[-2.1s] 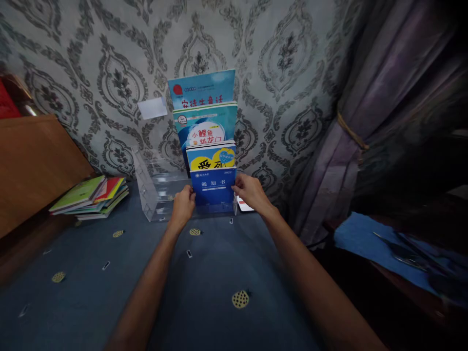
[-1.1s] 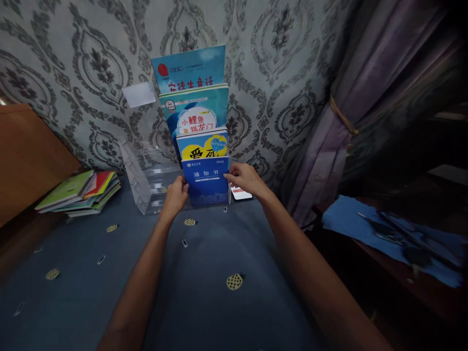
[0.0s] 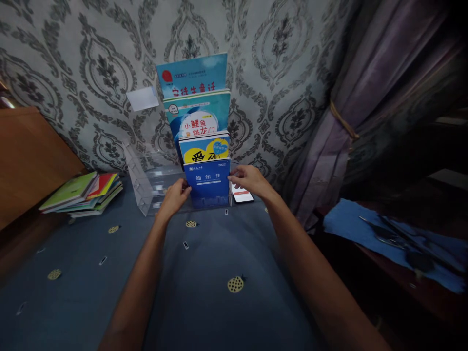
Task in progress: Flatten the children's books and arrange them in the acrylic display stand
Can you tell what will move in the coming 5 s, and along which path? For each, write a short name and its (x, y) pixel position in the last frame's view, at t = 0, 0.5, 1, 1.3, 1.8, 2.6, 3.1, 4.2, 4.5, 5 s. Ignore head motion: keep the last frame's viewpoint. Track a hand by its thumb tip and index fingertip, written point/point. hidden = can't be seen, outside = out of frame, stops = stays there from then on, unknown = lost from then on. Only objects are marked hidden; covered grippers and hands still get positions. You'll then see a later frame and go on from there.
green children's book with a girl on the cover: (69, 191) (69, 191) (69, 191) (67, 189) (67, 190) (72, 186) (72, 188) (74, 194) (73, 197) (92, 220)
left hand: (189, 188)/(189, 188) (187, 189)/(187, 187) (120, 188)/(125, 192) (79, 195)/(78, 194) (82, 202)/(78, 197) (63, 207)/(76, 197) (80, 197)/(74, 195) (73, 214)/(80, 197) (76, 213)/(82, 203) (107, 237)/(105, 231)
right hand: (227, 179)/(228, 178) (230, 173)/(240, 180) (166, 260)/(168, 261) stops

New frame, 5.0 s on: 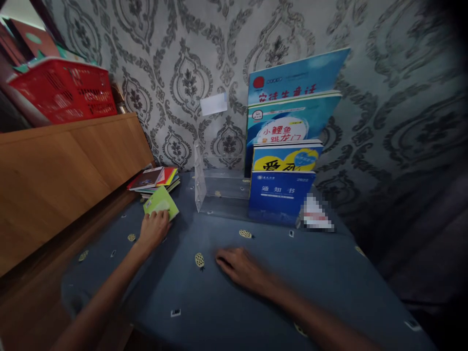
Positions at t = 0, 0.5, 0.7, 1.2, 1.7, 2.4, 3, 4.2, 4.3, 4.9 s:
green children's book with a girl on the cover: (161, 205) (167, 221) (169, 223) (185, 240) (221, 258) (264, 275) (261, 273) (268, 278) (266, 276) (265, 273)
left hand: (169, 222)/(167, 216) (163, 209)/(158, 206) (165, 211)/(159, 210) (178, 227)/(167, 225) (204, 242)/(194, 238) (243, 252)/(245, 249) (243, 253)/(249, 245) (249, 256)/(254, 248) (259, 262)/(263, 253) (290, 274)/(301, 266)
right hand: (219, 261)/(219, 267) (218, 262)/(219, 267) (219, 259)/(219, 266) (228, 247)/(224, 250) (250, 251)/(243, 247) (255, 261)/(248, 249) (253, 264)/(243, 248) (302, 257)/(289, 249) (305, 252)/(291, 245) (309, 246)/(297, 237)

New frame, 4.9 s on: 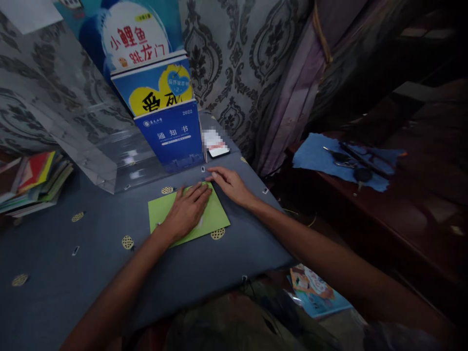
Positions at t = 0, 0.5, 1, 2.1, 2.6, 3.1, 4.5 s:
left hand: (204, 203)/(211, 191) (223, 231)/(227, 215) (216, 220)/(227, 208) (151, 206)/(153, 199) (145, 205)/(153, 200) (141, 207)/(153, 199) (194, 235)/(192, 210)
right hand: (211, 173)/(203, 170) (210, 175)/(202, 173) (209, 176)/(202, 175) (165, 256)/(156, 248) (161, 237)/(153, 232) (153, 209)/(151, 206) (204, 187)/(197, 180)

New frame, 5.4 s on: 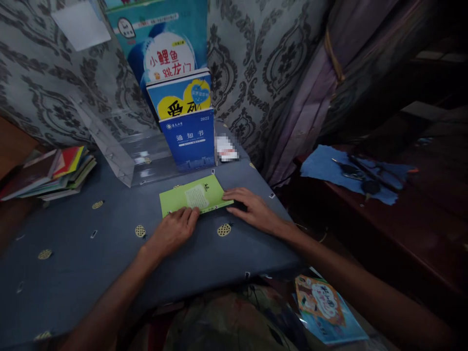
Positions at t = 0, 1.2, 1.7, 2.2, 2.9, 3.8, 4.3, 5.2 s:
green children's book with a girl on the cover: (195, 198) (193, 214) (195, 214) (195, 215) (194, 214) (192, 208) (189, 197) (188, 199)
left hand: (187, 217)/(196, 211) (167, 196)/(172, 191) (165, 199)/(165, 180) (168, 197)/(171, 185) (195, 192)/(201, 183) (213, 243)/(228, 233) (208, 225)/(221, 217) (180, 237)/(183, 201)
right hand: (227, 208)/(220, 200) (206, 194)/(205, 198) (167, 213)/(161, 201) (190, 197)/(187, 187) (203, 173)/(197, 169) (200, 176)/(194, 175) (202, 176)/(194, 176) (179, 226)/(171, 205)

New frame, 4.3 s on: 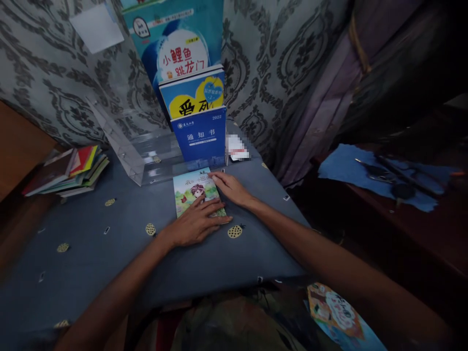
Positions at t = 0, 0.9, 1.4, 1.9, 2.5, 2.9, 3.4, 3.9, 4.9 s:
green children's book with a girl on the cover: (198, 197) (197, 199) (197, 201) (198, 203) (198, 184) (200, 185) (199, 195) (198, 190) (203, 134)
left hand: (218, 226)/(231, 219) (189, 237)/(193, 201) (185, 212)/(181, 191) (181, 193)/(178, 187) (174, 184)/(175, 172) (183, 198)/(183, 187) (189, 201)/(188, 201) (187, 187)/(185, 193) (184, 149)/(188, 140)
right hand: (212, 176)/(204, 175) (188, 227)/(180, 204) (201, 217)/(198, 193) (203, 210)/(200, 189) (223, 174)/(215, 165) (229, 179)/(223, 173) (227, 192)/(221, 179) (224, 189)/(219, 173) (219, 141)/(221, 133)

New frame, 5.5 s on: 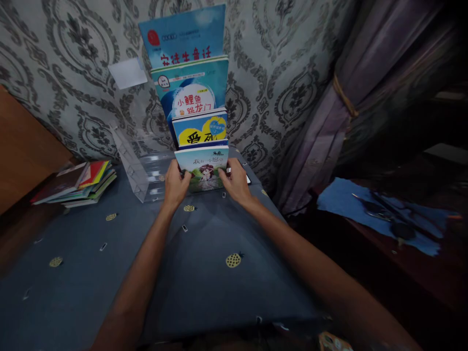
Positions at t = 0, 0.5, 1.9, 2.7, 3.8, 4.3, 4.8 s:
right hand: (220, 169)/(220, 168) (222, 166)/(226, 153) (228, 166)/(222, 164) (229, 164)/(223, 162) (234, 152)/(233, 145) (226, 157)/(221, 149) (215, 169)/(213, 179)

